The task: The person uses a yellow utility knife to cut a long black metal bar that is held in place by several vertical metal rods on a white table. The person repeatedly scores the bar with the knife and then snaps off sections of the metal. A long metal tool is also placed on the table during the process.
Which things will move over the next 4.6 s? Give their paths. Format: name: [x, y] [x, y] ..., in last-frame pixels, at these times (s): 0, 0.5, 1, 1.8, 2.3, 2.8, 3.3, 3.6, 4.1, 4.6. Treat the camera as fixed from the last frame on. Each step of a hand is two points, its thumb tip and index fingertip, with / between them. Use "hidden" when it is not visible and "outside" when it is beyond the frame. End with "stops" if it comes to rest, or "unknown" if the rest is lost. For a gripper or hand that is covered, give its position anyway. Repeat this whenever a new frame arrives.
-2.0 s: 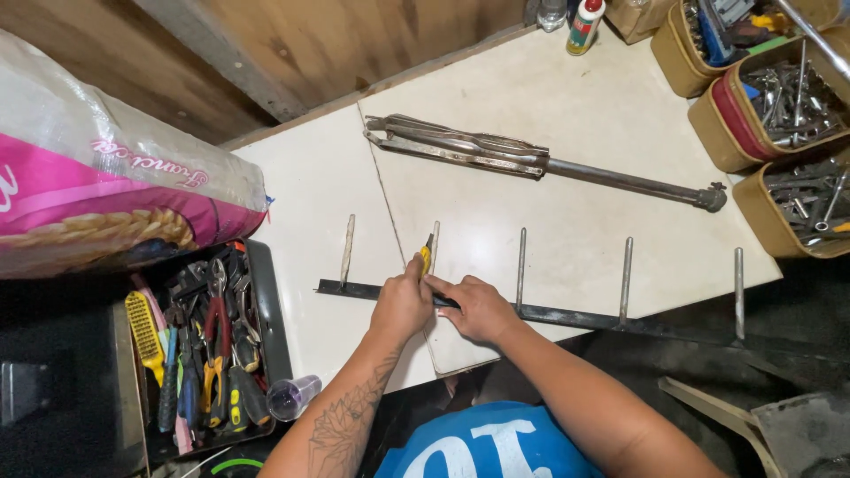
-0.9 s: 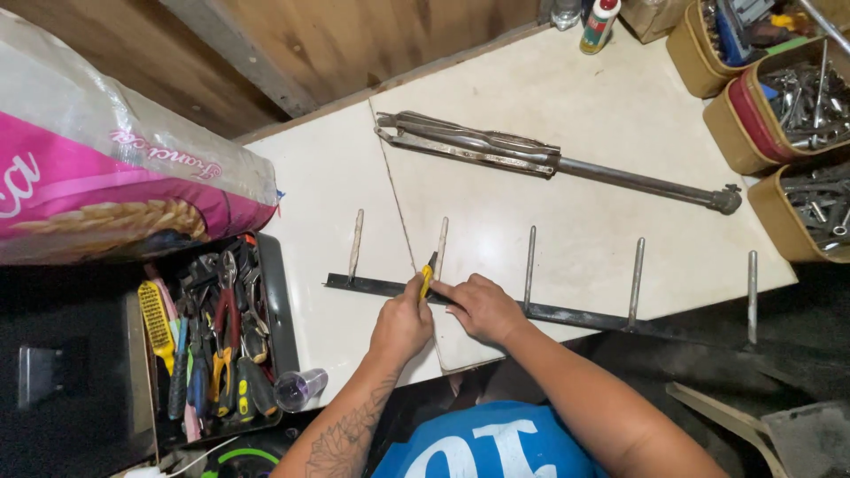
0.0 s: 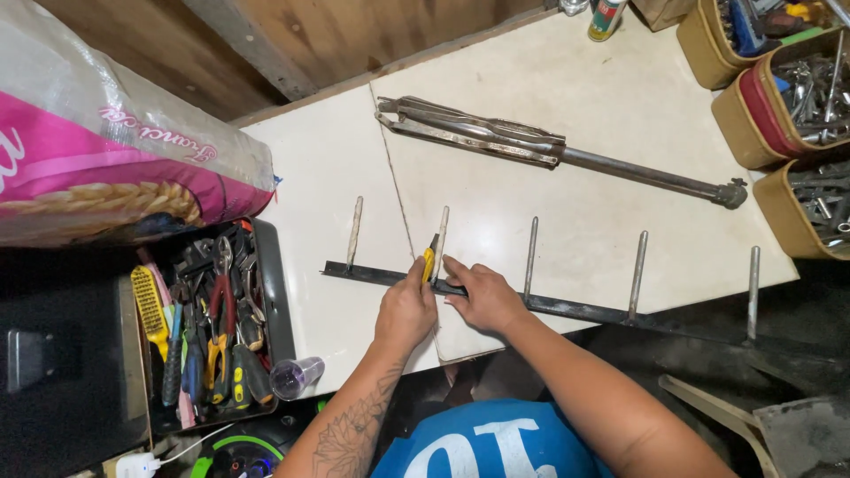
yellow utility knife: [429, 262] [427, 265] [425, 282] [434, 234] [435, 229] [438, 228] [437, 237] [433, 244] [433, 257] [427, 270]
left hand: [427, 287]/[422, 261] [425, 288]/[422, 264] [423, 307]/[421, 282] [431, 259]/[428, 233] [433, 252]/[430, 227] [439, 257]/[433, 231] [436, 273]/[433, 243] [433, 280]/[429, 249] [429, 294]/[426, 263] [425, 308]/[423, 274]
right hand: [447, 301]/[445, 261] [448, 300]/[448, 263] [447, 300]/[447, 265] [447, 300]/[444, 265] [448, 300]/[443, 254] [449, 299]/[445, 254] [449, 298]/[441, 259] [445, 297]/[437, 266] [446, 300]/[435, 282] [446, 305]/[447, 302]

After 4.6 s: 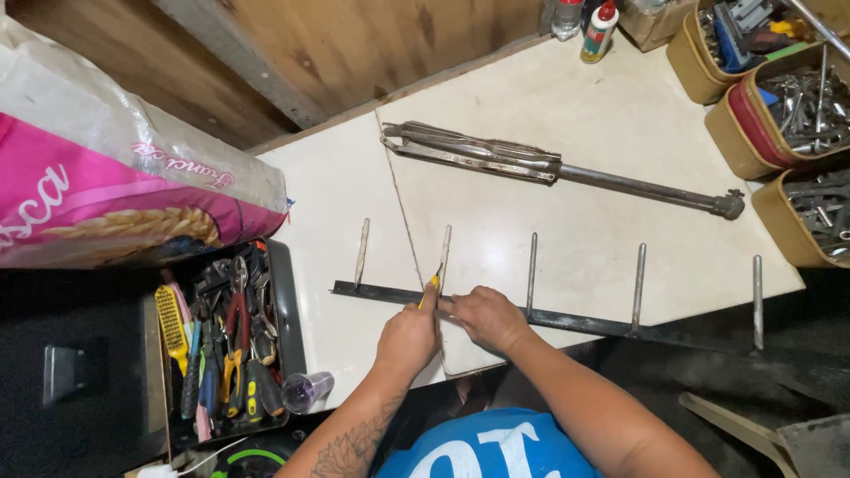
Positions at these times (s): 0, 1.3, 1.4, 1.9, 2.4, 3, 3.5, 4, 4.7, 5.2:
yellow utility knife: [433, 284] [429, 301] [428, 303] [426, 311] [425, 325] [416, 284] [436, 247] [436, 248] [437, 251] [423, 254]
left hand: [431, 321]/[429, 288] [425, 334]/[424, 307] [424, 334]/[423, 308] [420, 339]/[419, 316] [420, 350]/[419, 324] [413, 306]/[410, 279] [433, 269]/[428, 245] [434, 270]/[428, 247] [433, 275]/[431, 250] [421, 269]/[415, 251]
right hand: [453, 318]/[454, 315] [453, 319]/[432, 318] [452, 319]/[431, 318] [449, 324]/[437, 325] [452, 317]/[451, 313] stops

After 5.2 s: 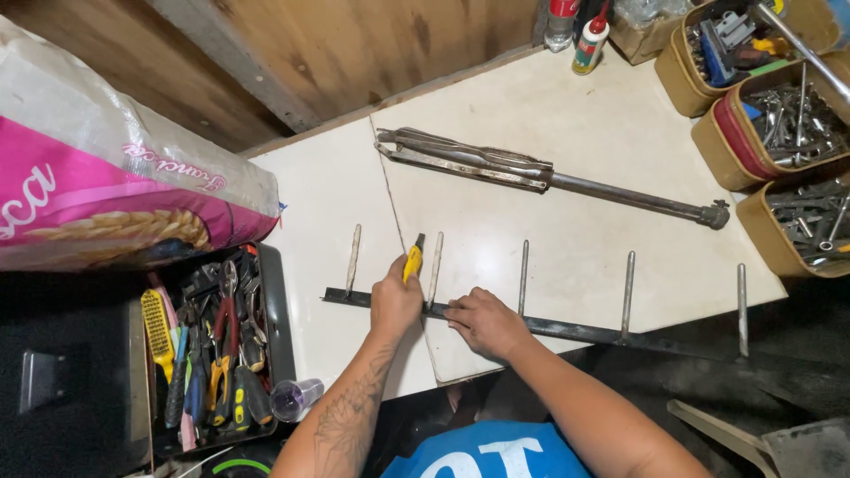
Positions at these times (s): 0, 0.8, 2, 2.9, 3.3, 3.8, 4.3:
yellow utility knife: [413, 260] [429, 254] [434, 251] [420, 303] [419, 303] [431, 261] [426, 256]
left hand: [411, 275]/[404, 258] [429, 278]/[422, 254] [432, 281]/[427, 254] [416, 324]/[413, 299] [417, 327]/[414, 301] [429, 289]/[430, 264] [426, 284]/[428, 260]

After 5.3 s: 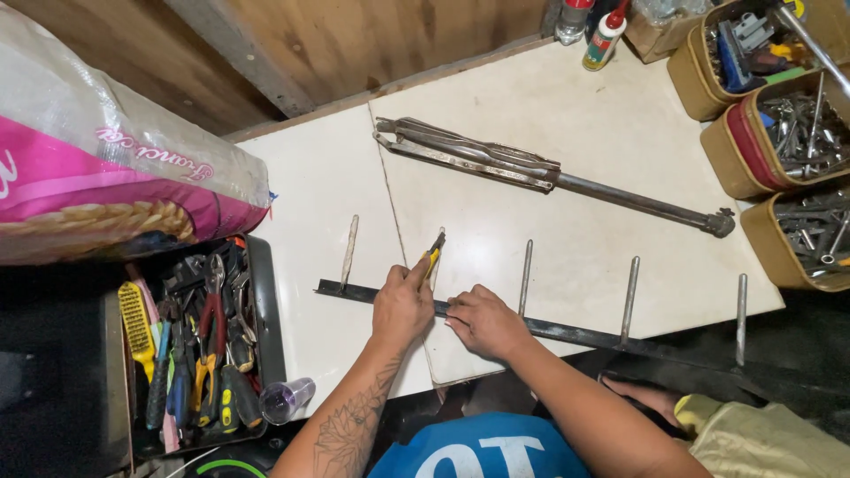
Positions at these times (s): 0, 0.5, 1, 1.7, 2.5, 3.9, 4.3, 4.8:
yellow utility knife: [433, 258] [432, 258] [434, 253] [429, 262] [428, 264] [432, 210] stops
left hand: [426, 284]/[428, 262] [425, 284]/[426, 261] [428, 277]/[430, 254] [429, 278]/[426, 253] [424, 284]/[424, 259] [447, 230]/[433, 217] [441, 227]/[430, 215] [440, 226]/[428, 213]

